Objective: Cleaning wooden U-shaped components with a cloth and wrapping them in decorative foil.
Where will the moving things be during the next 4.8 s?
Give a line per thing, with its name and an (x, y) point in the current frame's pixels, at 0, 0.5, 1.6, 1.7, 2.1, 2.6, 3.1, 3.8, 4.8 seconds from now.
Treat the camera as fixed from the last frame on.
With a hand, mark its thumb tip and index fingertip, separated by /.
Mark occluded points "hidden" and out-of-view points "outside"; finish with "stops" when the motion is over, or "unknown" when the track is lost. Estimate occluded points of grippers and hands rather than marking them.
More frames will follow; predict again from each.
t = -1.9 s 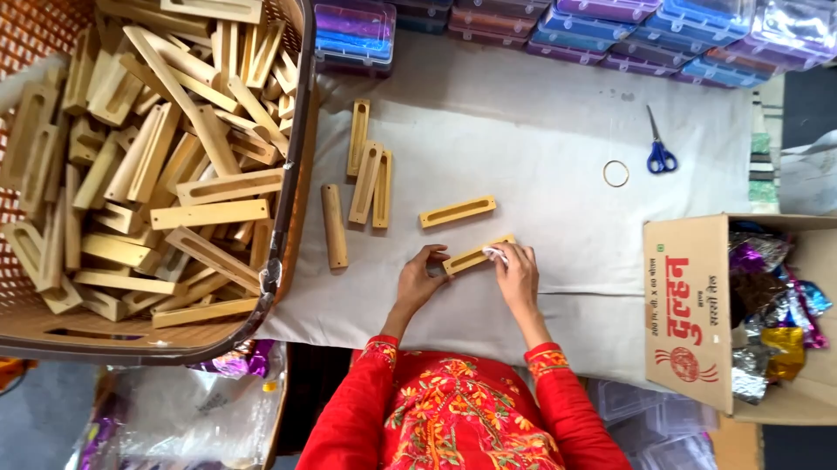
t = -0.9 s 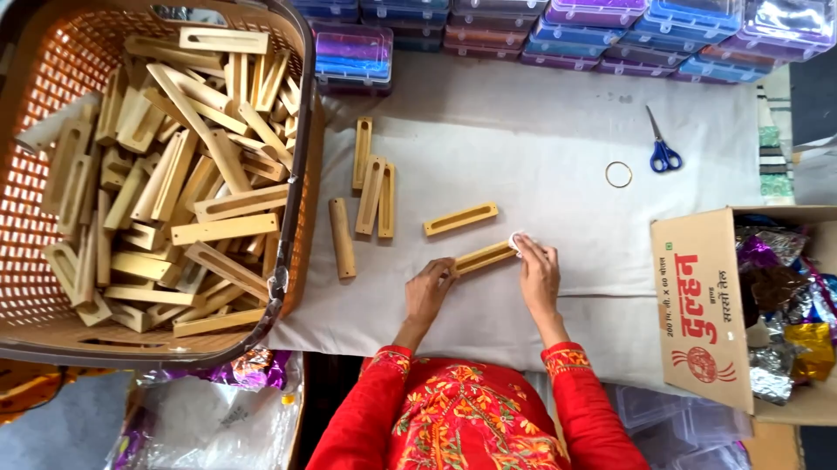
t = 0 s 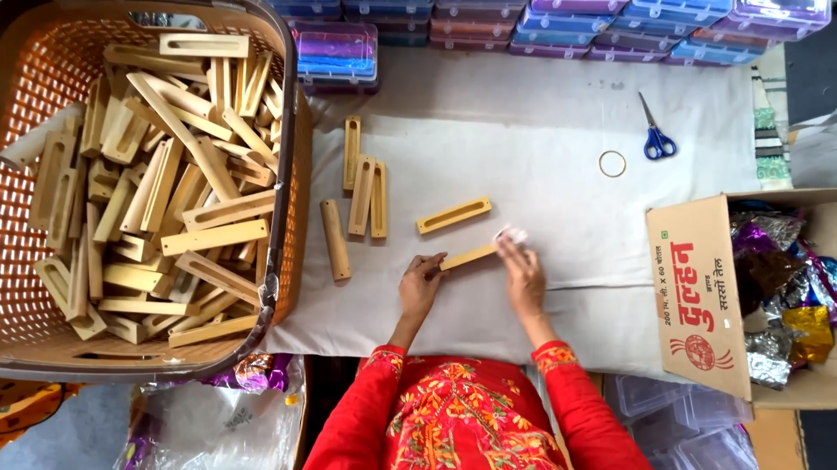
small white cloth: (511, 238) (520, 258) (528, 244) (527, 243) (517, 244) (518, 228) (487, 256) (495, 245) (513, 239)
right hand: (514, 260)/(496, 240) (525, 271)/(521, 253) (525, 255)/(520, 234) (528, 253)/(524, 235) (515, 256)/(516, 239) (523, 246)/(511, 225) (491, 263)/(488, 248) (495, 259)/(490, 245) (515, 262)/(498, 241)

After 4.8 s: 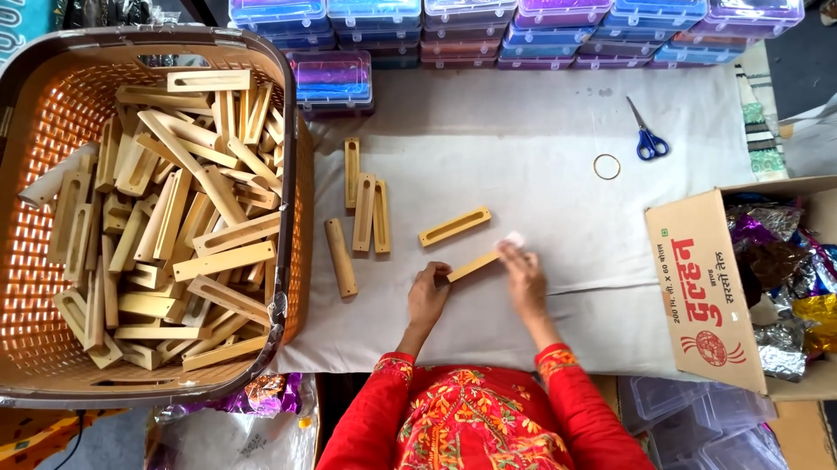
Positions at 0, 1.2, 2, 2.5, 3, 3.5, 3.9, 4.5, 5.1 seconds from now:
slotted wooden block: (477, 264) (480, 268) (477, 267) (479, 262) (489, 262) (487, 259) (483, 267) (555, 225) (564, 242)
small white cloth: (511, 243) (523, 246) (515, 245) (519, 243) (459, 279) (456, 275) (495, 256) (565, 243) (553, 290)
left hand: (446, 284)/(442, 266) (460, 293)/(451, 275) (449, 282)/(443, 271) (452, 284)/(446, 270) (458, 289)/(447, 259) (459, 286)/(445, 258) (461, 292)/(452, 264) (377, 272)/(352, 249) (436, 253)/(421, 232)
right hand: (515, 265)/(496, 245) (518, 269)/(504, 252) (520, 261)/(516, 237) (523, 262)/(510, 243) (470, 288)/(462, 276) (467, 285)/(460, 275) (494, 263)/(497, 252) (560, 246)/(567, 233) (539, 308)/(546, 288)

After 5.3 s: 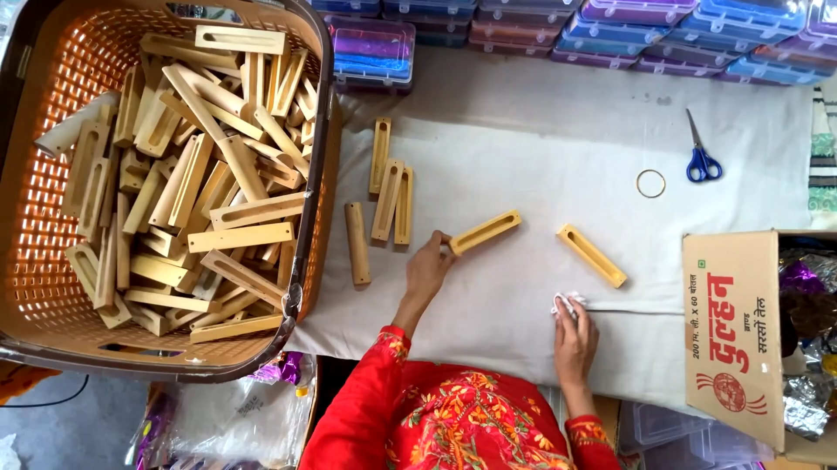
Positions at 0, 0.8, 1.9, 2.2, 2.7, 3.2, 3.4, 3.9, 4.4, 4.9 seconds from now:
slotted wooden block: (485, 232) (494, 266) stops
small white cloth: (565, 305) (500, 267) (514, 264) (479, 283) (477, 276) (484, 276) (515, 262) (517, 268) (517, 257) (513, 270)
left hand: (456, 257)/(445, 240) (458, 283)/(460, 274) stops
right hand: (556, 317)/(559, 300) (498, 274)/(494, 267) (513, 268)/(510, 257) (480, 291)/(478, 276) (484, 296)/(466, 279) (489, 292)/(472, 275) (521, 277)/(514, 264) (520, 275)/(511, 263) (523, 270)/(513, 252) (513, 279)/(512, 263)

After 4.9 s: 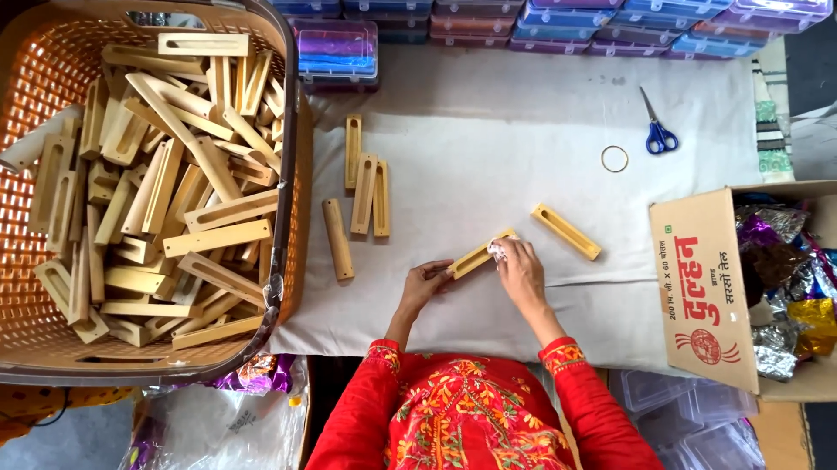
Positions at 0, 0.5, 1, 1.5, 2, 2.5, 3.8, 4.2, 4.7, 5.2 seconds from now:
small white cloth: (498, 249) (501, 245) (502, 241) (495, 238) (491, 241) (497, 226) (456, 259) (478, 241) (510, 224) (528, 258)
right hand: (500, 258)/(497, 242) (502, 253)/(492, 243) (502, 264)/(483, 246) (501, 251)/(491, 230) (502, 254)/(491, 234) (504, 250)/(486, 222) (472, 271)/(455, 259) (486, 259)/(472, 245) (517, 233)/(512, 225) (529, 267)/(534, 262)

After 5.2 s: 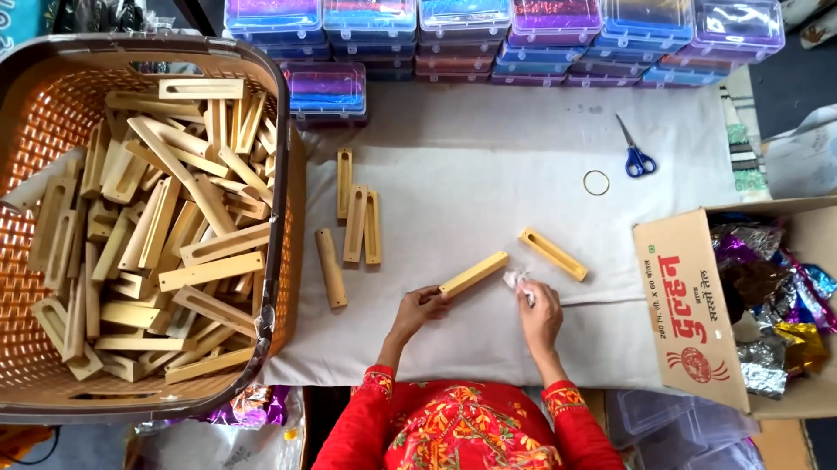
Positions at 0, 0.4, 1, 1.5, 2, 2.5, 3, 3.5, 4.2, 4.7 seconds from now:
small white cloth: (518, 282) (480, 270) (487, 264) (472, 272) (476, 269) (455, 277) (445, 277) (450, 279) (521, 286) (490, 265)
left hand: (443, 295)/(445, 289) (439, 292)/(444, 293) (441, 289)/(446, 298) (435, 286)/(447, 298) (437, 286)/(445, 295) (436, 287)/(445, 296) (434, 282)/(444, 291) (435, 283)/(445, 291) (445, 299)/(428, 263) (440, 295)/(433, 277)
right hand: (520, 291)/(524, 286) (491, 282)/(478, 267) (499, 276)/(484, 260) (484, 286)/(467, 272) (480, 276)/(474, 265) (462, 292)/(459, 279) (452, 298)/(443, 283) (473, 301)/(446, 284) (529, 295)/(533, 284) (496, 278)/(485, 261)

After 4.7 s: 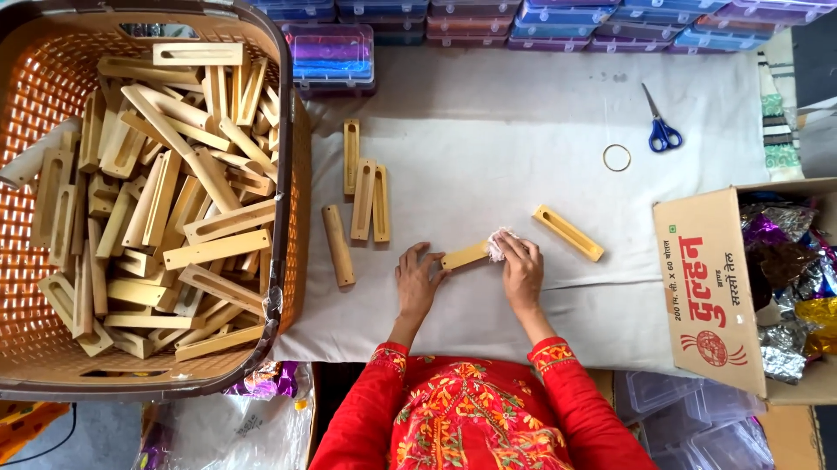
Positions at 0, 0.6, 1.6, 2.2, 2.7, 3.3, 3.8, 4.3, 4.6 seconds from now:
slotted wooden block: (569, 234) (569, 234) (569, 234) (569, 234) (569, 234) (564, 230) (575, 248) (481, 262) (480, 262)
slotted wooden block: (475, 253) (479, 252) (484, 259) (484, 260) (489, 261) (488, 262) (485, 262) (476, 274) (477, 272)
small white cloth: (501, 243) (525, 235) (500, 260) (481, 268) (646, 237) stops
right hand: (507, 257)/(495, 239) (531, 245)/(522, 226) (504, 263)/(498, 249) (490, 269)/(486, 258) (647, 245)/(661, 237) (566, 244)/(576, 224) (574, 260)/(591, 248) (499, 269)/(499, 246) (497, 272)/(493, 248)

